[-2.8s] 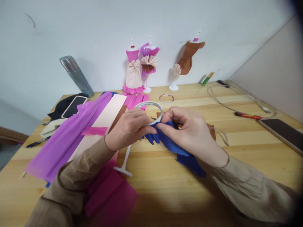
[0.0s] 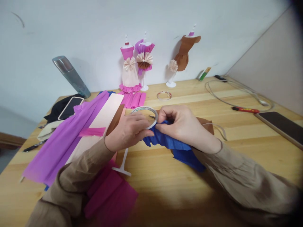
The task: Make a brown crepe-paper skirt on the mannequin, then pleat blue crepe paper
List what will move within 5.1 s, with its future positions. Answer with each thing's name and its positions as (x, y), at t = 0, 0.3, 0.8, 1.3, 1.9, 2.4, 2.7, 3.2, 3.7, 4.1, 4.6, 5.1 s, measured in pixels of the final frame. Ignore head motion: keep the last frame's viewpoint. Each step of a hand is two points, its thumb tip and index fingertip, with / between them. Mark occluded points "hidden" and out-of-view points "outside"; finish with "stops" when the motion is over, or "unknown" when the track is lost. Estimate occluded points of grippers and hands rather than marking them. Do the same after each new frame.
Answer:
white tape roll: (144, 117) (149, 116) (149, 118) (146, 128) (147, 118) (142, 115) (143, 113) (141, 112) (142, 113) (143, 113) (143, 115) (150, 118)
left hand: (159, 135)/(144, 135) (154, 129)/(143, 133) (155, 129)/(142, 134) (141, 112)/(145, 135) (155, 133)/(142, 135) (153, 128)/(146, 132) (152, 128)/(146, 130) (152, 127)/(144, 129) (153, 128)/(146, 130) (153, 131)/(146, 130) stops
right hand: (158, 124)/(161, 125) (157, 121)/(167, 123) (155, 118)/(164, 121) (153, 126)/(163, 132) (154, 126)/(149, 116) (155, 123)/(151, 113) (154, 120)/(158, 119) (154, 125)/(155, 129) (154, 122)/(156, 128) (153, 122)/(158, 128) (155, 123)/(160, 128) (153, 124)/(167, 126)

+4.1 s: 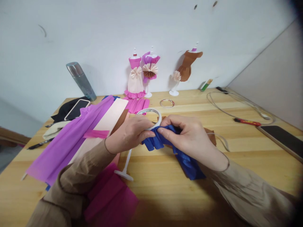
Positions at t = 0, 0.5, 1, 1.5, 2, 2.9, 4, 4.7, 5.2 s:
blue crepe paper strip: (171, 146) (173, 148) (177, 148) (174, 152) (173, 144) (172, 146) (172, 148) (172, 150) (173, 155)
white tape roll: (149, 119) (149, 120) (156, 123) (157, 131) (152, 122) (154, 120) (151, 124) (152, 128) (157, 134)
left hand: (159, 136)/(151, 135) (161, 138)/(152, 137) (160, 136)/(152, 140) (160, 135)/(153, 143) (157, 133)/(150, 140) (162, 134)/(153, 138) (159, 138)/(153, 141) (161, 144)/(156, 148) (156, 146)/(157, 143)
right hand: (158, 128)/(162, 134) (160, 128)/(164, 134) (158, 130)/(171, 132) (157, 133)/(174, 137) (163, 131)/(166, 135) (164, 130)/(162, 133) (160, 131)/(166, 135) (157, 136)/(170, 133) (156, 137)/(163, 136)

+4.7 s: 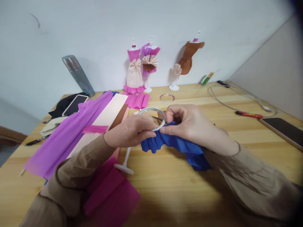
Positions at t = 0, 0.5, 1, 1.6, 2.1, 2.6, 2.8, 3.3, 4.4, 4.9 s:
blue crepe paper strip: (173, 141) (174, 146) (171, 157) (168, 179) (173, 183) (172, 178) (170, 179) (170, 170) (178, 206) (177, 207)
white tape roll: (152, 119) (157, 125) (156, 136) (149, 154) (149, 155) (149, 151) (146, 152) (147, 142) (157, 170) (163, 172)
left hand: (161, 135)/(156, 140) (157, 136)/(157, 135) (167, 131)/(149, 148) (156, 163)/(141, 166) (153, 163)/(141, 171) (149, 158)/(140, 168) (149, 161)/(143, 167) (155, 147)/(145, 156) (170, 207)/(159, 196) (173, 210)/(160, 199)
right hand: (157, 128)/(170, 124) (157, 129)/(164, 127) (153, 137)/(159, 133) (151, 165)/(149, 150) (157, 165)/(142, 143) (161, 164)/(147, 145) (158, 160)/(161, 150) (159, 153)/(165, 156) (175, 187)/(183, 195) (179, 195)/(187, 205)

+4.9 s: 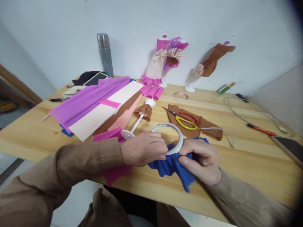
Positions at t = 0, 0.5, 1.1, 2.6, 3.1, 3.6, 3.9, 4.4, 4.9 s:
blue crepe paper strip: (172, 164) (168, 148) (170, 160) (165, 157) (166, 158) (165, 157) (164, 157) (163, 149) (166, 149)
white tape roll: (167, 139) (159, 121) (160, 136) (159, 136) (159, 136) (158, 136) (158, 134) (152, 131) (153, 130)
left hand: (170, 162)/(157, 160) (165, 138)/(149, 142) (164, 139)/(152, 149) (162, 139)/(154, 149) (162, 142)/(154, 151) (163, 142)/(150, 148) (161, 140)/(152, 149) (161, 142)/(151, 148) (159, 139)/(150, 147)
right hand: (177, 156)/(182, 163) (166, 136)/(171, 143) (168, 138)/(179, 148) (164, 140)/(168, 143) (162, 143)/(168, 140) (162, 142)/(168, 142) (166, 146)/(165, 139) (170, 146)/(164, 136) (165, 139)/(170, 141)

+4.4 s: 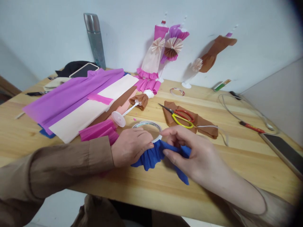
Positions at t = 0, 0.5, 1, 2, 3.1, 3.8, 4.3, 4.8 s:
blue crepe paper strip: (159, 153) (162, 153) (158, 154) (162, 158) (163, 159) (162, 157) (164, 157) (164, 155)
white tape roll: (147, 132) (148, 131) (148, 133) (149, 135) (151, 136) stops
right hand: (166, 149)/(160, 137) (161, 141)/(166, 143) (160, 145)/(163, 152) (157, 145)/(170, 139) (162, 146)/(165, 153) (163, 142)/(169, 147) (163, 142)/(174, 144) (166, 145)/(172, 150)

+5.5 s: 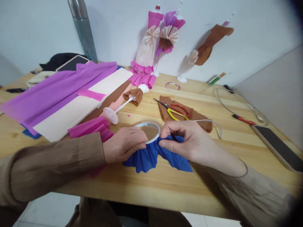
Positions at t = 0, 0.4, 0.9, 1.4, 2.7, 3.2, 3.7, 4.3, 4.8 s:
blue crepe paper strip: (158, 151) (158, 156) (158, 150) (163, 145) (174, 147) (176, 124) (165, 121) (168, 120) (171, 119)
white tape roll: (147, 132) (148, 136) (148, 130) (148, 126) (160, 124) (156, 106) (154, 104) (159, 103) (160, 101)
left hand: (149, 146)/(139, 151) (150, 152)/(140, 155) (148, 134)/(138, 145) (147, 115)/(137, 136) (180, 136)/(158, 143) (168, 125)/(151, 125) (160, 87)/(153, 117) (158, 97)/(145, 113) (166, 105)/(151, 116)
right hand: (159, 141)/(165, 145) (158, 147)/(170, 142) (156, 135)/(166, 135) (162, 129)/(169, 129) (172, 125)/(173, 129) (177, 102)/(177, 112) (170, 100)/(173, 110) (171, 99)/(174, 110) (172, 97)/(175, 109)

